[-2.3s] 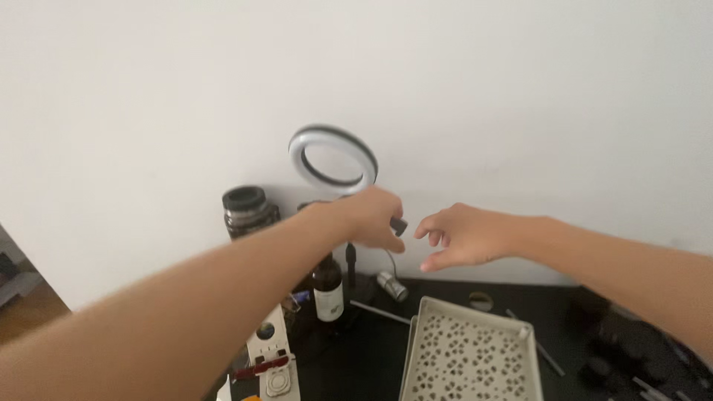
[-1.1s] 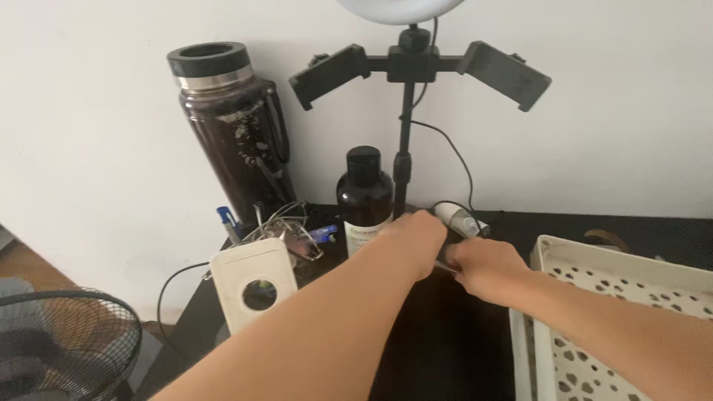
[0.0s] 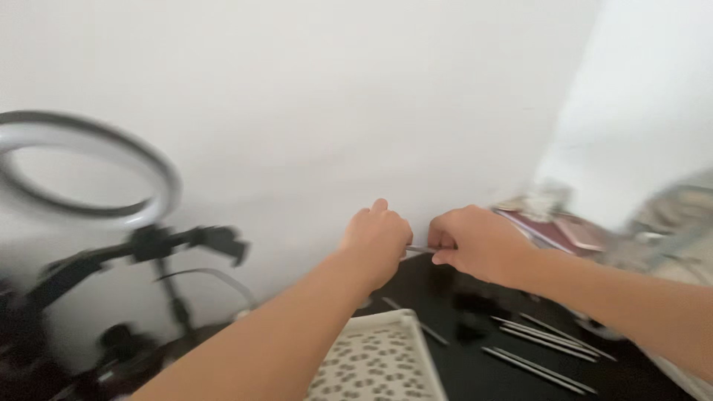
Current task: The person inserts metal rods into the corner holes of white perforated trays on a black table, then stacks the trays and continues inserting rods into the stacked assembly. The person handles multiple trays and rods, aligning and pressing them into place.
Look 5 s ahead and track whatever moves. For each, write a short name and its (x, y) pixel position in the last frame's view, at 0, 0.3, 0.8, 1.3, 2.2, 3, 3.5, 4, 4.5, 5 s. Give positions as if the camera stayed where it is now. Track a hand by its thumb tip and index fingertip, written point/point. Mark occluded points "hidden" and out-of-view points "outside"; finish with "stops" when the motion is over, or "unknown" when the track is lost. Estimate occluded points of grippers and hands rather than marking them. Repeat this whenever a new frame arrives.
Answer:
metal rod: (420, 250) (515, 321) (507, 360) (510, 353) (515, 353) (503, 362) (500, 363) (507, 355) (519, 356) (506, 336)
bunch of metal rods: (546, 348) (546, 348) (546, 348) (546, 348) (570, 301) (569, 331) (584, 343) (560, 354) (554, 351) (534, 337)
left hand: (394, 253)/(401, 252) (474, 311)/(485, 311) (479, 346)/(484, 350) (480, 343)/(487, 331) (494, 335)/(482, 337) (480, 316)/(484, 308) (499, 314)/(505, 307) (500, 344)/(492, 340) (548, 386)/(505, 329) outside
right hand: (440, 260)/(438, 247) (530, 334)/(539, 322) (522, 378)/(528, 370) (517, 366)/(528, 353) (519, 345)/(520, 332) outside (568, 389)/outside (541, 359)/(551, 363) (538, 335)/(534, 329) (503, 311)/(493, 302)

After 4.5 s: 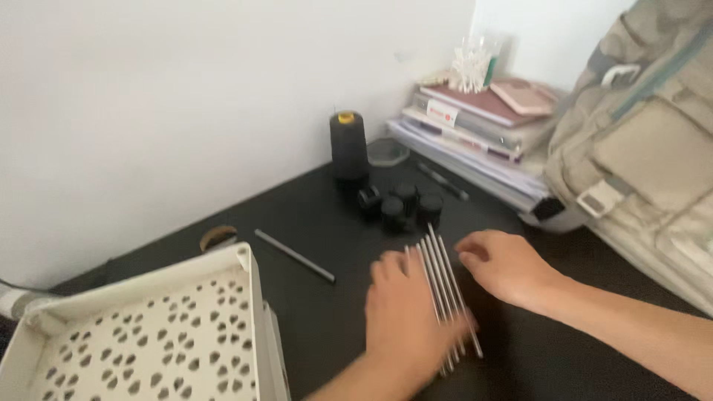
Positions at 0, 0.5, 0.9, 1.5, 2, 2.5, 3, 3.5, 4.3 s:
metal rod: (418, 295) (408, 268) (399, 259) (399, 275) (399, 275) (399, 275) (399, 275) (399, 275) hidden
bunch of metal rods: (443, 292) (432, 270) (423, 263) (421, 263) (434, 270) stops
left hand: (465, 326)/(411, 256) (476, 388)/(505, 349) (465, 336)/(499, 323) (472, 355)/(495, 320) (317, 251)/(314, 218) unknown
right hand: (463, 255)/(461, 247) (420, 232)/(412, 221) (414, 237)/(404, 224) (421, 227)/(405, 211) (406, 231)/(397, 184) unknown

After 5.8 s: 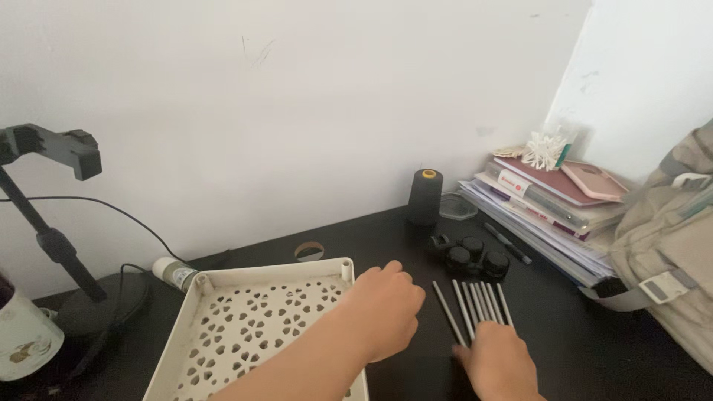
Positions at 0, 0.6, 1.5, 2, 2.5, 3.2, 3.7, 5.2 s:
white perforated tray: (262, 340) (262, 340) (262, 340) (262, 340) (262, 340) (262, 340) (262, 340) outside
metal rod: (449, 314) (464, 314) stops
left hand: (410, 324)/(402, 313) (278, 256)/(288, 229) unknown
right hand: (456, 355)/(480, 358) (436, 336)/(413, 247) unknown

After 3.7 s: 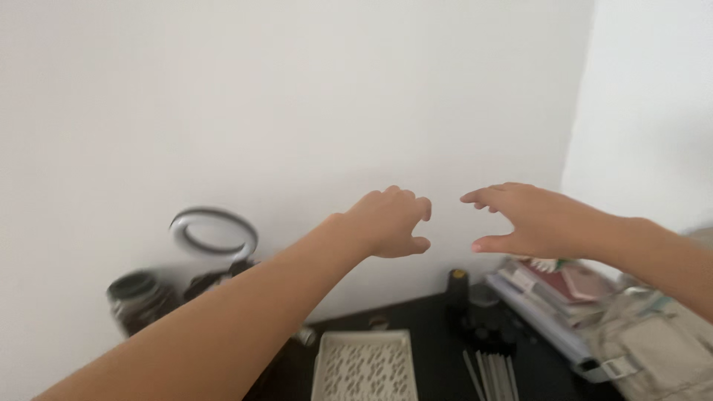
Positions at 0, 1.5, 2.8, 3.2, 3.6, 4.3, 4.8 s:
white perforated tray: (364, 373) outside outside (566, 330) (633, 313) (576, 306) (575, 308)
white perforated tray: hidden (318, 365) hidden (691, 377) outside (703, 354) (696, 363)
left hand: (420, 248)/(420, 220) outside/(319, 373) (377, 375)/(359, 379) (491, 316)/(479, 327) (546, 300)/(542, 332) (534, 314)/(532, 347) (522, 309)/(525, 340)
right hand: (470, 250)/(467, 202) outside (453, 360)/(444, 379) (565, 268)/(553, 283) (635, 256)/(623, 264) (568, 261)/(603, 266) (574, 272)/(599, 271)

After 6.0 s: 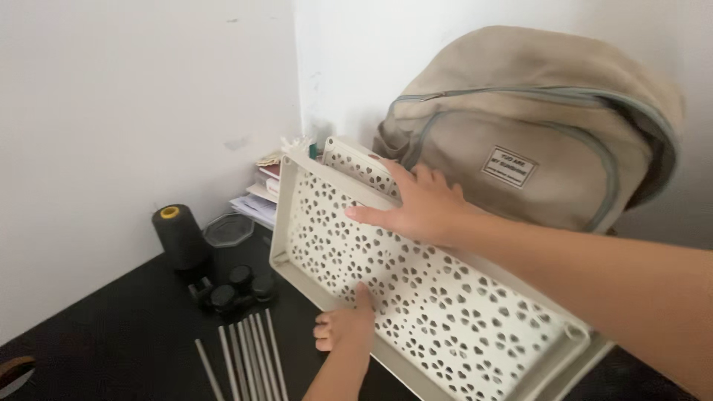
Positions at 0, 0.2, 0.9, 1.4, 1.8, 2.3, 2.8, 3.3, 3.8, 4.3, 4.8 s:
white perforated tray: (412, 284) (411, 278) (403, 283) (398, 285) (397, 277) (409, 287) (361, 313) (294, 307) (71, 379) outside hidden
white perforated tray: (563, 373) (558, 360) (266, 367) stops
white perforated tray: (368, 173) (373, 169) (553, 249) stops
left hand: (367, 288)/(320, 326) (363, 285)/(320, 321) (349, 283)/(319, 301) (335, 287)/(318, 301) (333, 283)/(310, 299) (319, 281)/(308, 286) (261, 285)/(241, 280) (165, 234)/(168, 208) outside unknown
right hand: (356, 222)/(386, 164) (388, 236)/(406, 168) (407, 217)/(421, 208) (382, 214)/(397, 205) (388, 211)/(398, 202) (425, 221)/(428, 208) (410, 248)/(414, 243) (382, 254)/(384, 268) (191, 282)/(207, 291) outside unknown

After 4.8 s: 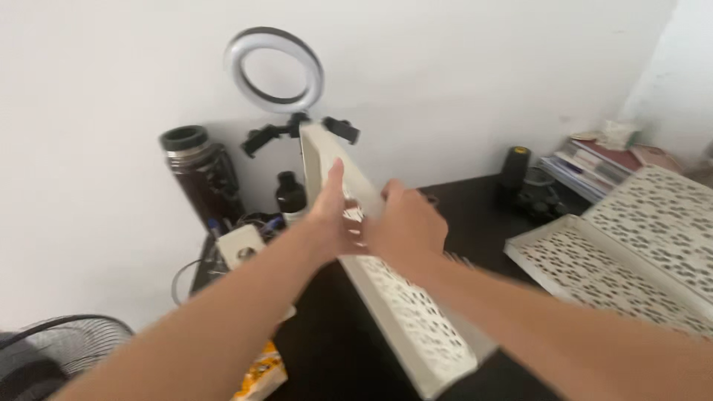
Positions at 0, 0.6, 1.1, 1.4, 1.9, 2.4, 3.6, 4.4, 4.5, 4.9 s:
white perforated tray: (390, 273) (349, 320) (372, 304) (391, 299) (400, 288) (405, 290) (398, 282) (404, 267) stops
metal rod: (435, 268) (435, 268) (435, 268) (435, 268) hidden hidden (454, 250) (443, 212) (440, 212) (445, 206)
bunch of metal rods: (467, 272) (467, 272) (467, 272) (467, 272) (467, 272) (466, 279) (503, 302) stops
left hand: (341, 170)/(362, 207) (322, 254)/(324, 262) (346, 293)/(319, 294) (360, 289)/(339, 285) (384, 305)/(368, 286) (388, 324)/(413, 271) (401, 267)/(399, 247) (415, 241)/(412, 230) (419, 241)/(416, 229) (421, 239)/(422, 232)
right hand: (366, 223)/(389, 204) (313, 301)/(326, 275) (353, 312)/(355, 303) (375, 303)/(376, 293) (416, 281)/(409, 269) (455, 272)/(452, 268) (448, 247)/(459, 247) (420, 180)/(432, 196) stops

